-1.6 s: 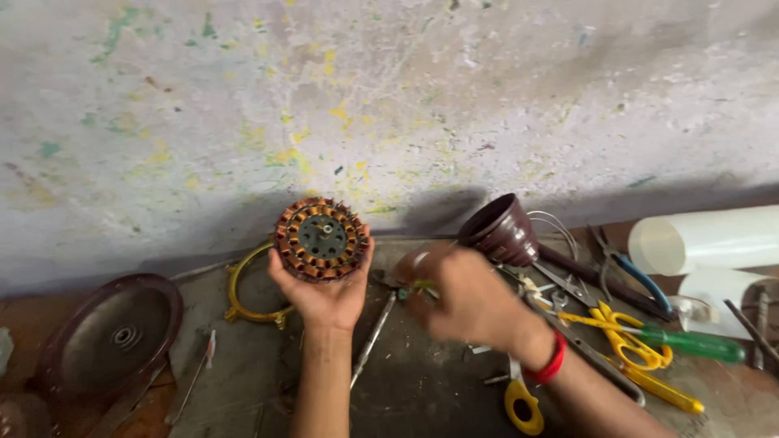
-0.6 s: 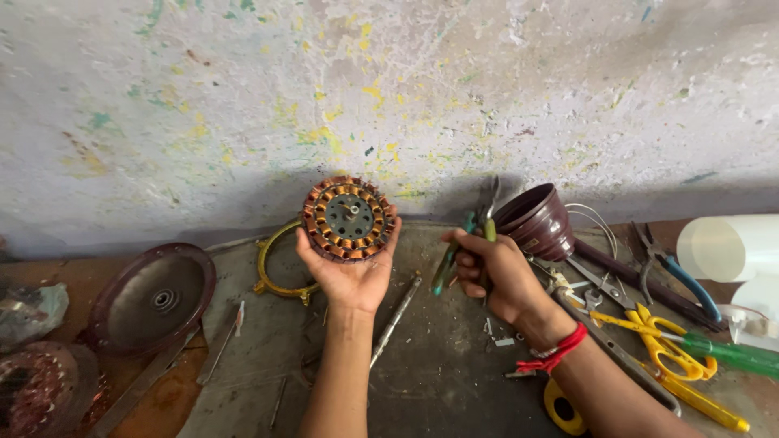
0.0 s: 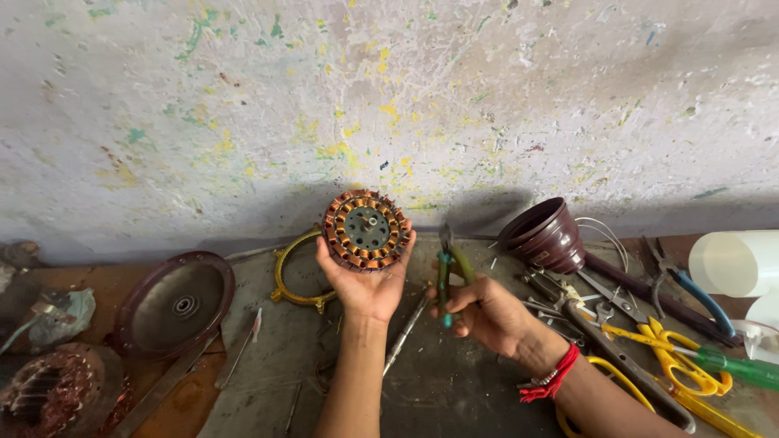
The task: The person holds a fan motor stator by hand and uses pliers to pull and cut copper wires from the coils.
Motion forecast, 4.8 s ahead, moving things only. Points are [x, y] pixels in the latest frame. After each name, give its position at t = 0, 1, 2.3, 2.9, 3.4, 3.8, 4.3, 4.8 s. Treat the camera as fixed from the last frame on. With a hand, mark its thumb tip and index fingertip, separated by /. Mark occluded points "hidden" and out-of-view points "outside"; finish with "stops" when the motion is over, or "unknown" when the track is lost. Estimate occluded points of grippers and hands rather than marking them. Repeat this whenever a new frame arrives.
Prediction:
green-handled cutting pliers: [450, 268] [418, 304] [418, 308] [421, 312] [422, 310] [424, 312] [418, 311] [413, 311]
right hand: [452, 304]/[434, 266] [449, 341]/[422, 304] [417, 345]/[416, 336] [433, 339]/[423, 337] [433, 337]/[423, 342] [403, 354]/[423, 353] [400, 357]/[418, 353] [429, 362]/[403, 339]

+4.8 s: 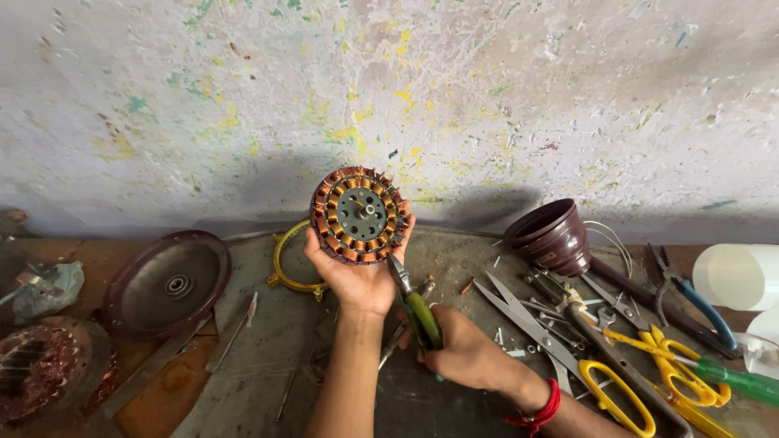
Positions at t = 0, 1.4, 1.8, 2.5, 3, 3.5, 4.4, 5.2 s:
green-handled cutting pliers: [414, 304] [419, 302] [419, 290] [425, 305] [424, 307] [421, 303] [422, 290] [425, 303]
left hand: [308, 230]/[354, 190] [314, 226]/[366, 187] [298, 233]/[351, 189] [322, 223]/[370, 191] [322, 225]/[372, 193] [319, 228]/[364, 193] [302, 237]/[348, 191] [321, 228]/[366, 192]
right hand: [428, 357]/[402, 333] [392, 349]/[416, 354] [430, 321]/[435, 291] [441, 339]/[424, 339] [416, 342]/[416, 333] [399, 346]/[403, 340] [432, 319]/[436, 300] [441, 337]/[424, 334]

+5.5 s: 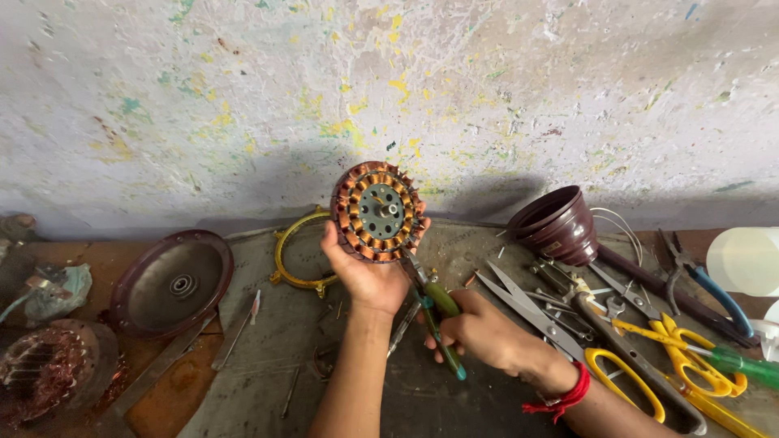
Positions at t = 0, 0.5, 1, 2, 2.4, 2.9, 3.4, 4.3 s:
copper-wound fan motor stator: [377, 212] [373, 210] [367, 211] [367, 212] [377, 212] [359, 208] [363, 210] [373, 212]
left hand: [327, 222]/[375, 186] [322, 224]/[364, 185] [319, 224]/[362, 186] [320, 225]/[359, 187] [339, 227]/[368, 185] [313, 231]/[339, 188] [315, 227]/[354, 188] [329, 226]/[366, 185]
right hand: [442, 332]/[424, 324] [432, 343]/[415, 321] [449, 341]/[418, 296] [416, 328]/[423, 331] [434, 322]/[426, 319] [412, 329]/[424, 321] [444, 325]/[431, 318] [447, 328]/[438, 330]

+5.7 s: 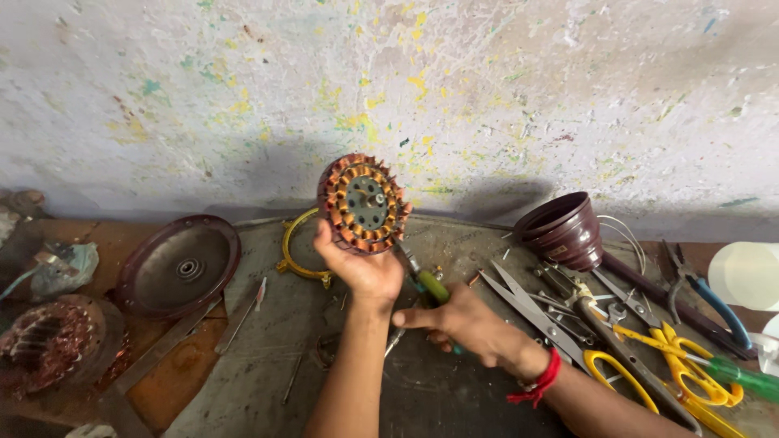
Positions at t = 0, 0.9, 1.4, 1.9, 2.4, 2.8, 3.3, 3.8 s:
copper-wound fan motor stator: [363, 204] [372, 204] [383, 207] [373, 204] [368, 207] [377, 207] [369, 209] [381, 207]
left hand: [319, 222]/[348, 181] [324, 216]/[365, 180] [336, 215]/[380, 180] [323, 220]/[366, 175] [315, 223]/[367, 179] [327, 218]/[378, 182] [318, 223]/[374, 180] [331, 214]/[386, 184]
right hand: [402, 321]/[423, 324] [446, 327]/[429, 327] [421, 331]/[422, 320] [420, 318]/[430, 313] [433, 328]/[430, 308] [449, 335]/[418, 319] [440, 313]/[449, 276] [451, 321]/[446, 290]

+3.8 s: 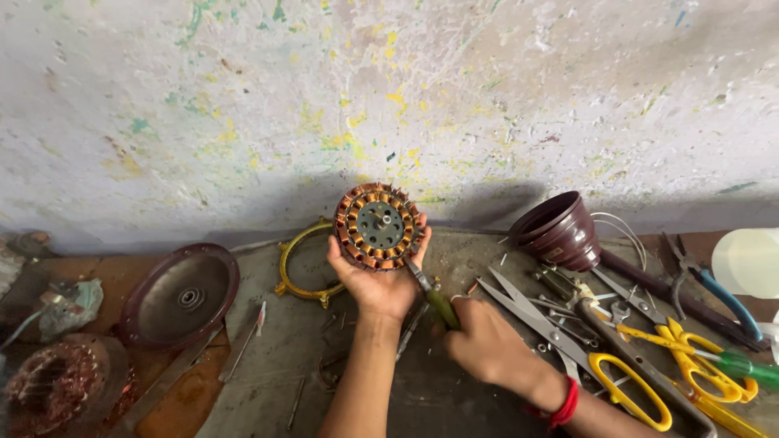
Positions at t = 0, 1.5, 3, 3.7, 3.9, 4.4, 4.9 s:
copper-wound fan motor stator: [377, 226] [394, 228] [391, 230] [374, 224] [372, 222] [365, 224] [376, 228]
left hand: [329, 237]/[381, 203] [353, 225]/[383, 208] [351, 224]/[380, 208] [327, 234]/[359, 205] [327, 236]/[354, 208] [321, 233]/[356, 202] [329, 229]/[369, 205]
right hand: [454, 335]/[447, 304] [446, 349]/[425, 329] [441, 349]/[426, 334] [440, 346]/[423, 328] [449, 346]/[425, 324] [454, 350]/[428, 330] [465, 346]/[429, 295]

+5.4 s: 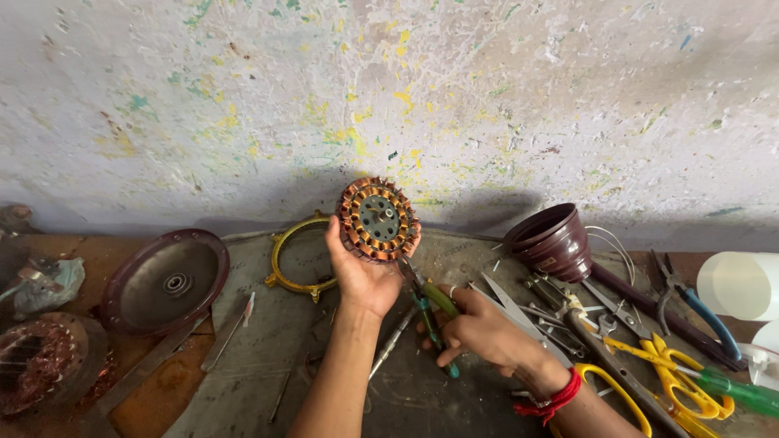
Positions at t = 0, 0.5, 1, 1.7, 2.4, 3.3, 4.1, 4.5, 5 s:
copper-wound fan motor stator: [376, 220] [386, 218] [378, 219] [370, 219] [354, 217] [356, 216] [362, 214] [373, 216] [357, 214]
left hand: [331, 217]/[373, 194] [335, 217]/[386, 191] [326, 221]/[374, 195] [319, 228]/[365, 192] [302, 235]/[345, 191] [308, 229]/[345, 194] [311, 225]/[355, 190] [323, 220]/[373, 191] [306, 229]/[347, 191]
right hand: [454, 339]/[422, 304] [437, 335]/[424, 322] [440, 335]/[420, 326] [408, 349]/[418, 333] [400, 363]/[417, 346] [395, 338]/[419, 340] [444, 333]/[427, 336] [427, 322]/[432, 331] [401, 333]/[422, 336]

